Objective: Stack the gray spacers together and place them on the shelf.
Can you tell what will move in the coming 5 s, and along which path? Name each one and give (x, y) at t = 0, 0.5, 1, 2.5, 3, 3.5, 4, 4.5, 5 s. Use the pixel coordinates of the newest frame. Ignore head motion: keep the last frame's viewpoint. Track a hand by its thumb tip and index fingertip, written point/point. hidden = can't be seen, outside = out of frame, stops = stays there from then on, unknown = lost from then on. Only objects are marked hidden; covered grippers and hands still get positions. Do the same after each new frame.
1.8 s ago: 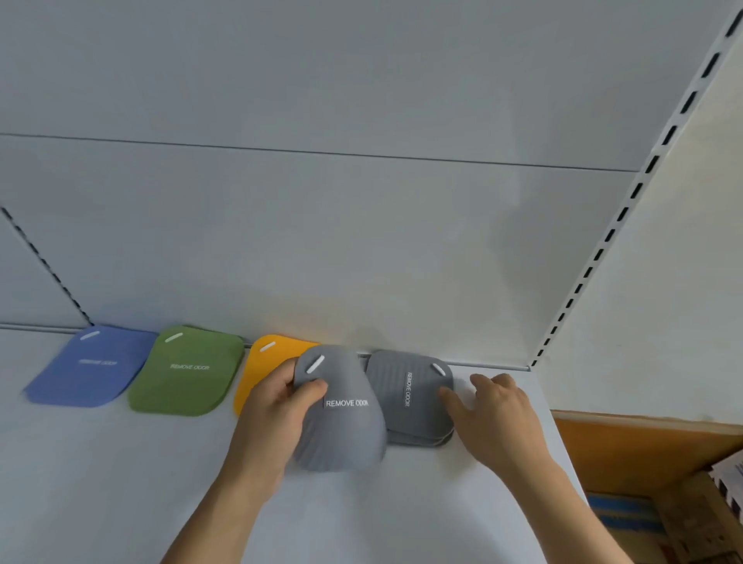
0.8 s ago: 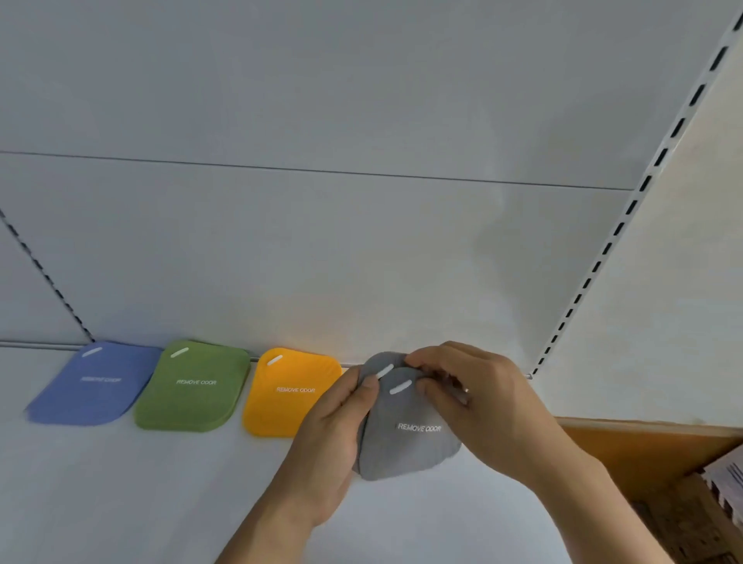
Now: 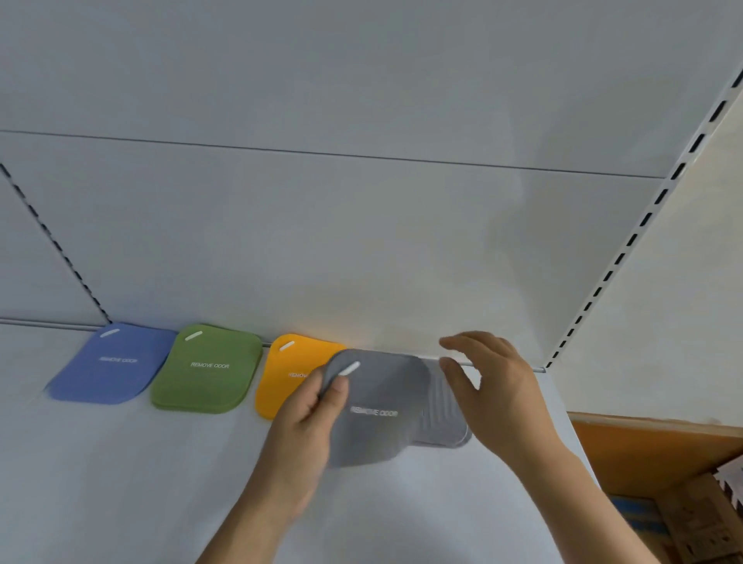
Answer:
stack of gray spacers: (371, 407) (329, 404) (329, 401) (366, 391) (305, 387) (310, 379) (361, 383) (377, 400) (343, 398)
gray square spacer: (374, 408) (330, 404) (330, 401) hidden hidden hidden hidden hidden hidden
gray square spacer: (430, 404) (430, 404) (430, 404) (369, 392) (307, 386) (312, 378) (364, 383) hidden hidden
gray square spacer: hidden hidden hidden hidden (422, 402) (422, 389) (426, 395) (388, 406) (346, 397)
left hand: (342, 379)/(359, 361) (295, 377)/(311, 362) (297, 373)/(311, 356) (335, 352)/(348, 350) (267, 359)/(284, 345) (274, 351)/(290, 339) (332, 355)/(356, 343) (338, 366)/(374, 356) (303, 356)/(328, 349)
right hand: (448, 365)/(444, 345) (423, 404)/(429, 363) (426, 389)/(423, 362) (409, 382)/(405, 380) (419, 398)/(428, 363) (463, 421)/(433, 405) (447, 368)/(450, 354) (405, 380)/(407, 373) (435, 367)/(441, 349)

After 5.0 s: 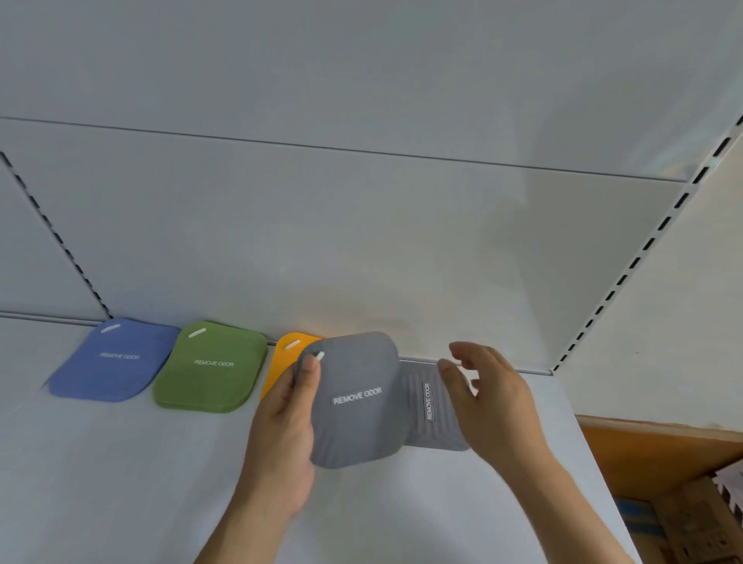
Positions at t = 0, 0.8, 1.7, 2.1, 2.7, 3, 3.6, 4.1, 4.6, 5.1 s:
stack of gray spacers: (353, 400) (301, 396) (413, 414) (427, 409) (455, 407) (452, 402) (455, 399) (453, 398) (450, 391) (424, 394)
gray square spacer: (355, 399) (303, 395) hidden hidden hidden hidden hidden hidden hidden hidden
gray square spacer: (431, 405) (422, 414) (419, 419) (436, 416) (458, 419) (456, 412) (457, 407) (455, 405) (450, 396) (424, 393)
left hand: (313, 357)/(337, 349) (254, 360)/(276, 349) (363, 365)/(395, 364) (409, 383)/(413, 365) (429, 410)/(430, 384) (432, 406)/(433, 376) (421, 406)/(426, 376) (418, 408)/(431, 382) (415, 400)/(420, 388) (392, 380)/(384, 350)
right hand: (445, 369)/(450, 351) (431, 388)/(420, 397) (447, 384)/(444, 405) (448, 410)/(468, 373) (474, 433)/(480, 404) (474, 433)/(469, 409) (475, 433)/(478, 402) (477, 431)/(481, 404) (477, 427)/(479, 406) (460, 415)/(449, 398)

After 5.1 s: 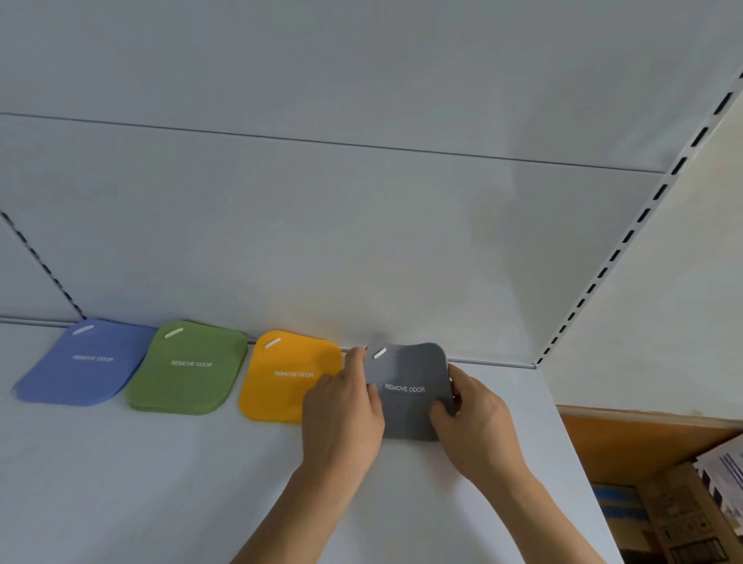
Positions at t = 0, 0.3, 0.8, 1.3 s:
left hand: (374, 377)/(366, 347) (376, 382)/(373, 360) (371, 389)/(369, 372) (373, 391)/(367, 372)
right hand: (442, 411)/(432, 394) (444, 402)/(443, 359) (444, 406)/(443, 372) (443, 403)/(441, 396)

